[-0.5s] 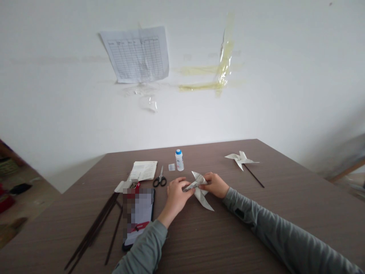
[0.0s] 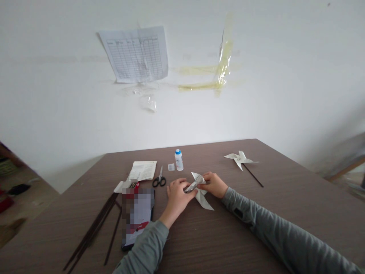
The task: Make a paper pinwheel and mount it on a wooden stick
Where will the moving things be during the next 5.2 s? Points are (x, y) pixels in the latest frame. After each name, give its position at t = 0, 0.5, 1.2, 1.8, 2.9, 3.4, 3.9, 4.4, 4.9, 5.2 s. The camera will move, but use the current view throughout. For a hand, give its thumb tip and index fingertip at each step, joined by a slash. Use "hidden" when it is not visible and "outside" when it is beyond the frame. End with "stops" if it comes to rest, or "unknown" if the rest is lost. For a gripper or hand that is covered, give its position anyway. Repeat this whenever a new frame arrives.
thin dark wooden stick: hidden hidden hidden hidden (127, 216) (131, 200) (156, 197) (178, 193) stops
left hand: (193, 191)/(193, 189) (191, 192)/(191, 191) (185, 189)/(187, 188) (183, 207)/(184, 198) (130, 205)/(126, 214) (132, 198)/(133, 203) unknown

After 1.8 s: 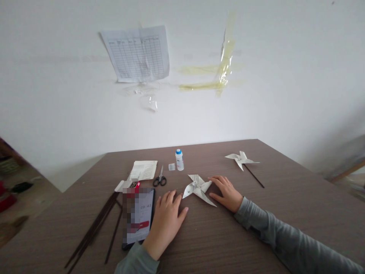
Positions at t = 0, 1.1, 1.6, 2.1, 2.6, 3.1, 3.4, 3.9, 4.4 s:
thin dark wooden stick: hidden (127, 215) (131, 200) (156, 197) (178, 193) stops
left hand: (183, 208)/(184, 198) (130, 205)/(126, 213) (132, 197)/(133, 203) unknown
right hand: (209, 194)/(204, 181) (210, 189)/(205, 182) (210, 189)/(206, 181) (211, 189)/(206, 181) (211, 190)/(206, 182) (205, 179)/(203, 174) (197, 186)/(199, 182) (198, 189)/(198, 185) (201, 185)/(200, 185)

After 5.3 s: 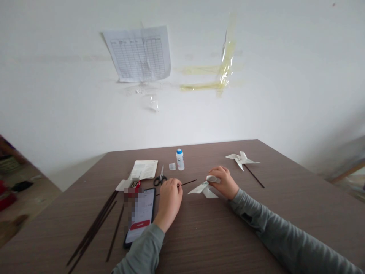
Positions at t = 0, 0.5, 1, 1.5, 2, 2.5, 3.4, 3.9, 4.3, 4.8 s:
white paper pinwheel head: (205, 186) (205, 187) (205, 186) (205, 186) (205, 185) (205, 185) (202, 183) (203, 192) stops
thin dark wooden stick: (178, 186) (185, 187) (190, 188) (190, 189) (190, 188) (190, 188) (189, 191) (191, 198) stops
left hand: (175, 188)/(182, 188) (182, 187)/(187, 187) (185, 188)/(190, 189) (186, 188)/(191, 189) (186, 188)/(192, 189) (184, 189)/(192, 188) (182, 192)/(189, 191) (185, 198)/(191, 198) stops
right hand: (207, 182)/(204, 182) (209, 179)/(204, 183) (209, 178)/(204, 181) (207, 179)/(205, 180) (206, 178)/(205, 177) (205, 178)/(203, 178) (201, 182)/(207, 182) (206, 192)/(207, 190) stops

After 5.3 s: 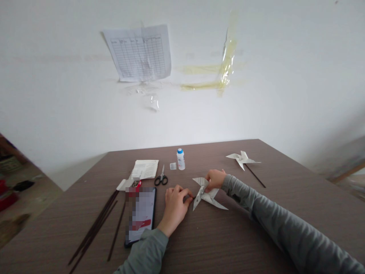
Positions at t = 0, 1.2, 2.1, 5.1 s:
white paper pinwheel head: (205, 193) (205, 192) (204, 191) (206, 166)
thin dark wooden stick: (191, 198) (193, 198) (191, 198) (195, 181)
left hand: (187, 199)/(192, 198) (188, 198)/(193, 197) (187, 198)/(192, 198) (184, 191)/(186, 194)

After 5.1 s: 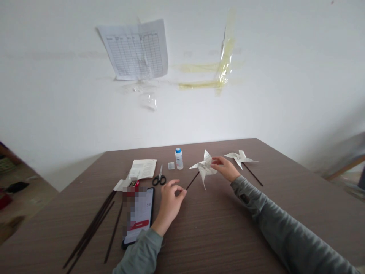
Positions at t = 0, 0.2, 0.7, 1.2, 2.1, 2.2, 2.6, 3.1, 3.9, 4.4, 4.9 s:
white paper pinwheel head: (204, 166) (201, 161) (199, 158) (204, 157) (209, 161) (210, 161) (210, 161) (216, 159) (234, 157) stops
thin dark wooden stick: (193, 180) (191, 178) (191, 175) (199, 176) (215, 180) (214, 181) (213, 181) (224, 176) (246, 173) stops
left hand: (182, 191)/(184, 194) (183, 188)/(184, 192) (184, 185)/(186, 189) (193, 187)/(195, 190) (190, 194)/(192, 190) (190, 198)/(192, 192) (191, 200)/(193, 192) stops

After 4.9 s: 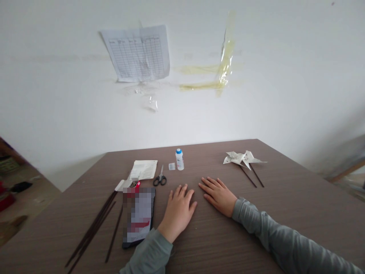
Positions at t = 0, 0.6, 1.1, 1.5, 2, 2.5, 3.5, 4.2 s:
square sheet of printed paper: (144, 170) (144, 170) (145, 168) (146, 168) (147, 168) (151, 167) (174, 186) (190, 193)
left hand: (191, 202)/(195, 193) (151, 177)/(156, 174) (149, 175)/(152, 178) (148, 174)/(150, 176) (149, 175)/(152, 176) (148, 170)/(151, 172) (183, 196)/(185, 198) (192, 205)/(197, 193)

